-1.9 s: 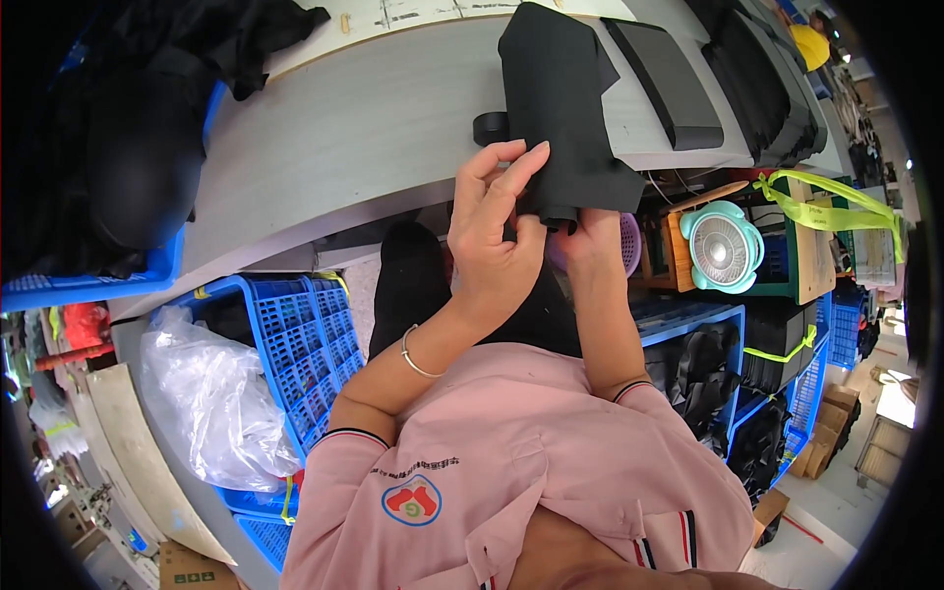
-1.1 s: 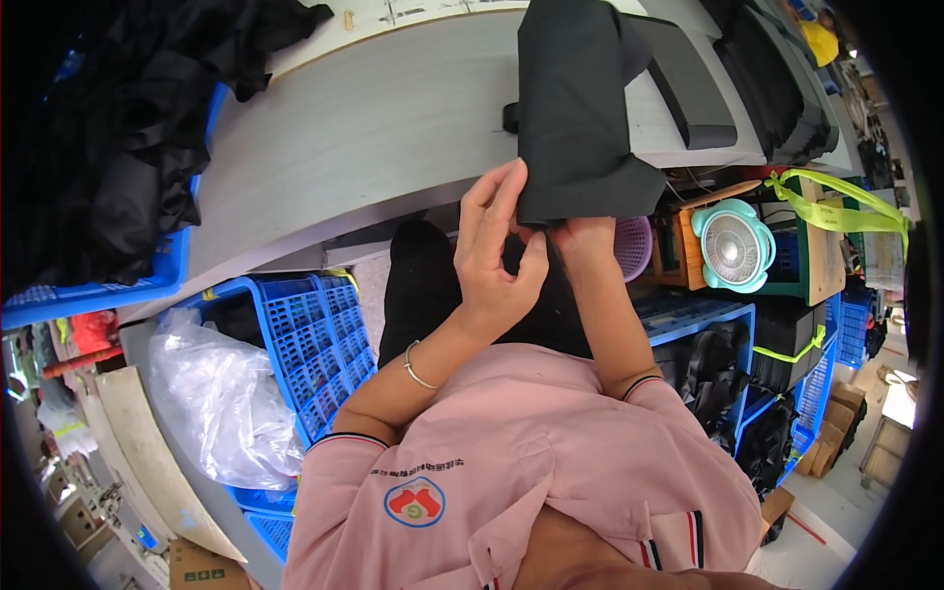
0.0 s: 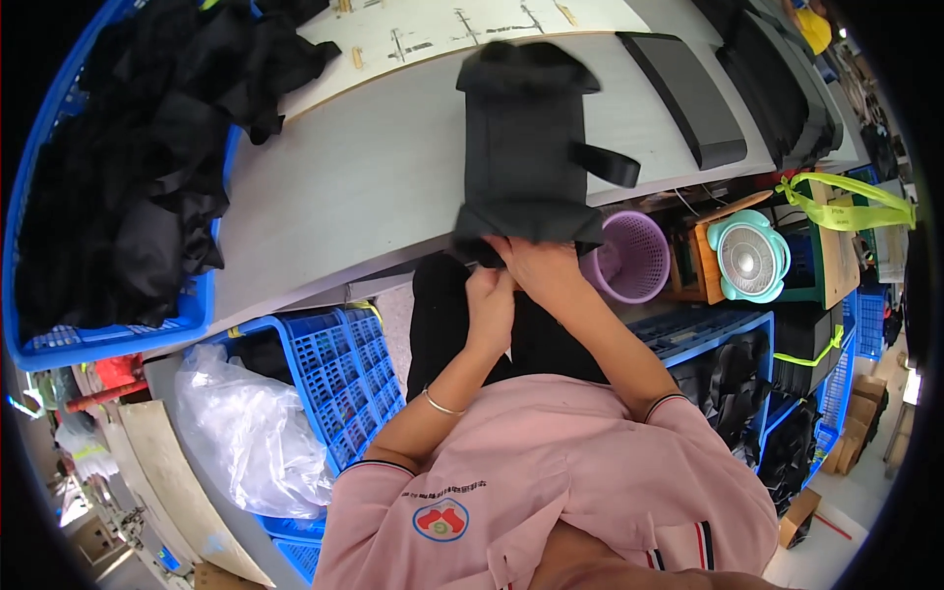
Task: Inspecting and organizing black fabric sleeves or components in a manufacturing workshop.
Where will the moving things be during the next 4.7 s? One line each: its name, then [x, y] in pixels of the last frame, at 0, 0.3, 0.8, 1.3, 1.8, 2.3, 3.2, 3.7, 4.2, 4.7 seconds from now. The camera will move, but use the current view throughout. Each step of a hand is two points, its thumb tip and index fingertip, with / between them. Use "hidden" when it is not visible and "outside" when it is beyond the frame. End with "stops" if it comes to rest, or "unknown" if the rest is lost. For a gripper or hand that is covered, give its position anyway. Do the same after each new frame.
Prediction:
black fabric sleeve with strap loop: [525, 150] [520, 159] [510, 229] [584, 291] [740, 400] hidden hidden hidden hidden hidden
black fabric sleeve with strap loop: hidden hidden hidden hidden hidden hidden [355, 146] [466, 208] [449, 165] [476, 167]
left hand: [525, 273]/[525, 255] [479, 262]/[461, 247] [465, 247]/[473, 229] [522, 262]/[558, 253] [541, 252]/[549, 244] [381, 149]/[375, 133] [426, 203]/[428, 180] [501, 257]/[489, 200] [482, 180]/[462, 137] [543, 222]/[537, 219]
right hand: [493, 239]/[498, 214] [485, 251]/[493, 225] [526, 339]/[526, 325] [626, 299]/[622, 284] [764, 422]/[760, 414] [695, 307]/[704, 286] [557, 285]/[548, 260] [522, 299]/[516, 268] [504, 249]/[493, 221] [495, 235]/[482, 207]

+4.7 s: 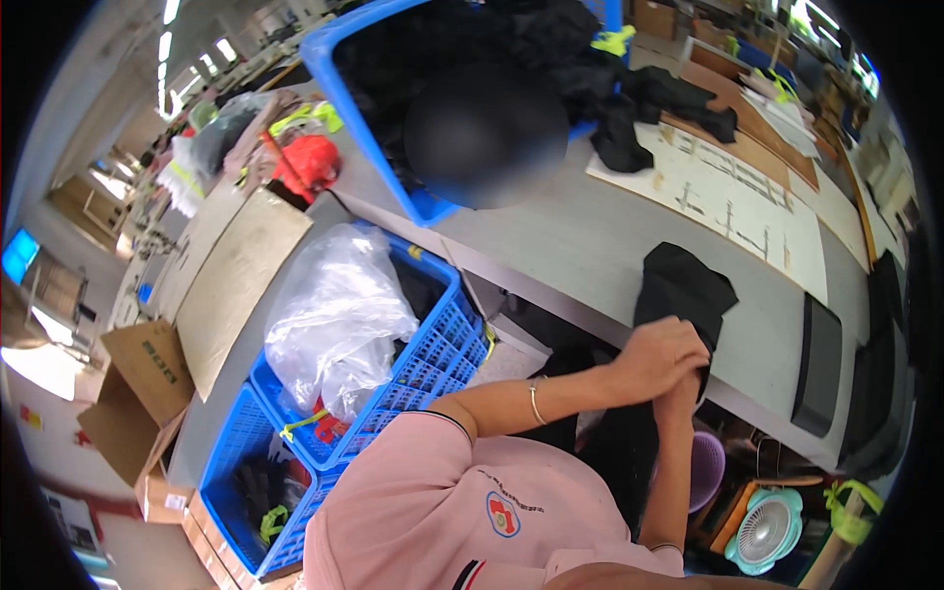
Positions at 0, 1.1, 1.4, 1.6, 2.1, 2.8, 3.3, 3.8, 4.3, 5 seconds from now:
black fabric sleeve with strap loop: [681, 307] [674, 440] [691, 416] [700, 388] [624, 310] [627, 392] [610, 463] [602, 417] [591, 390] [632, 381]
left hand: [694, 366]/[693, 361] [628, 526]/[635, 519] [662, 477]/[660, 472] [687, 404]/[683, 409] [634, 225]/[631, 232] [653, 317]/[656, 331] [648, 417]/[670, 424] [701, 363]/[708, 343] [652, 307]/[656, 296] [660, 353]/[685, 363]
right hand: [651, 359]/[661, 335] [637, 464]/[619, 460] [697, 387]/[695, 402] [699, 357]/[707, 350] [605, 407]/[610, 384] [669, 367]/[655, 371] [598, 371]/[586, 378] [569, 404]/[562, 407] [646, 400]/[647, 397] [676, 393]/[718, 368]

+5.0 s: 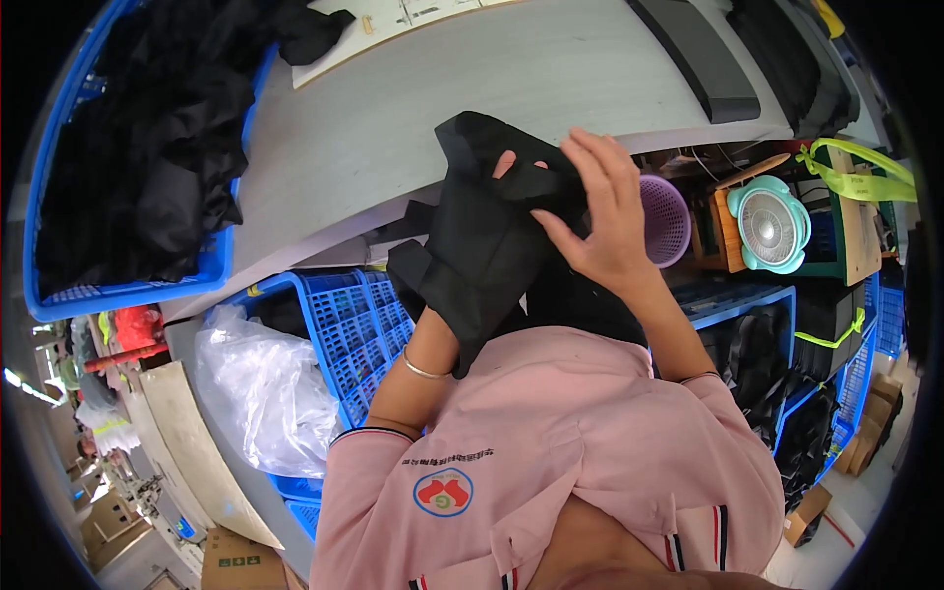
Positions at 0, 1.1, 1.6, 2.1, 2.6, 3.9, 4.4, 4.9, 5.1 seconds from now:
black fabric sleeve with strap loop: [490, 236] [482, 78] [518, 66] [497, 79] [503, 62] [512, 62] [512, 62] [503, 47] [498, 50]
dark gray foam insert panel: [699, 55] [699, 55] [699, 55] [699, 55] [699, 55] [643, 118] [598, 191] [582, 192] [584, 172]
left hand: [494, 181]/[535, 163] [414, 140]/[419, 128] [461, 94]/[488, 87] [468, 122]/[462, 103] [449, 103]/[446, 84] [611, 187]/[627, 184] [615, 197]/[629, 190] [524, 137]/[512, 118] [508, 117]/[501, 94]
right hand: [551, 204]/[571, 144] [597, 94]/[590, 84] [544, 109]/[546, 96] [540, 99]/[522, 102] [540, 92]/[540, 94] [649, 201]/[658, 200] [634, 255]/[645, 249] [621, 231]/[616, 202] [618, 206]/[613, 180]

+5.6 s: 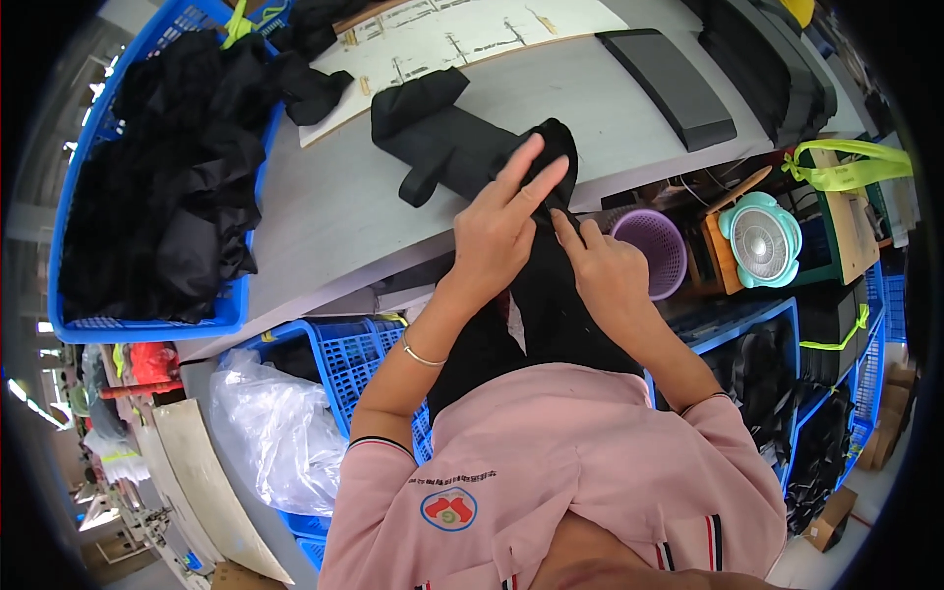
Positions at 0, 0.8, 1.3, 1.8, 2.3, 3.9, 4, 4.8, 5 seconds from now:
black fabric sleeve with strap loop: [472, 147] [563, 152] [565, 149] [547, 160] [536, 165] [508, 162] [509, 163] [549, 239] [552, 270]
dark gray foam insert panel: [558, 243] [580, 265] [587, 244] hidden hidden hidden hidden hidden hidden
left hand: [510, 212]/[549, 157] [527, 275]/[514, 215] [549, 239]/[554, 191] [558, 254]/[562, 200] [548, 256]/[558, 203] [498, 253]/[485, 237] [489, 251]/[469, 234] [518, 279]/[515, 253] [512, 279]/[511, 253]
right hand: [584, 250]/[565, 210] [576, 185]/[569, 174] [595, 189]/[574, 171] [587, 184]/[570, 175] [573, 176]/[558, 172] [498, 255]/[483, 231] [498, 260]/[483, 234] [616, 257]/[606, 240] [602, 255]/[582, 243]

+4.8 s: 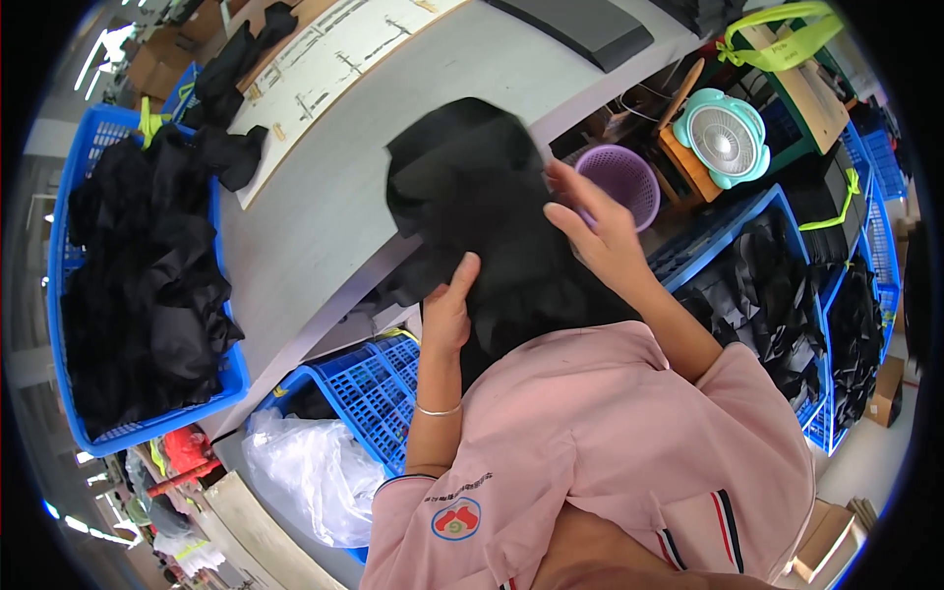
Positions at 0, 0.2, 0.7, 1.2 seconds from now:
black fabric sleeve with strap loop: [479, 214] [495, 242] [500, 236] [697, 243]
left hand: [473, 262]/[465, 237] [466, 264]/[459, 238] [429, 230]/[453, 212] [513, 179]/[522, 142]
right hand: [557, 206]/[543, 193] [545, 210]/[522, 205] [542, 251]/[525, 229] [721, 291]/[729, 276]

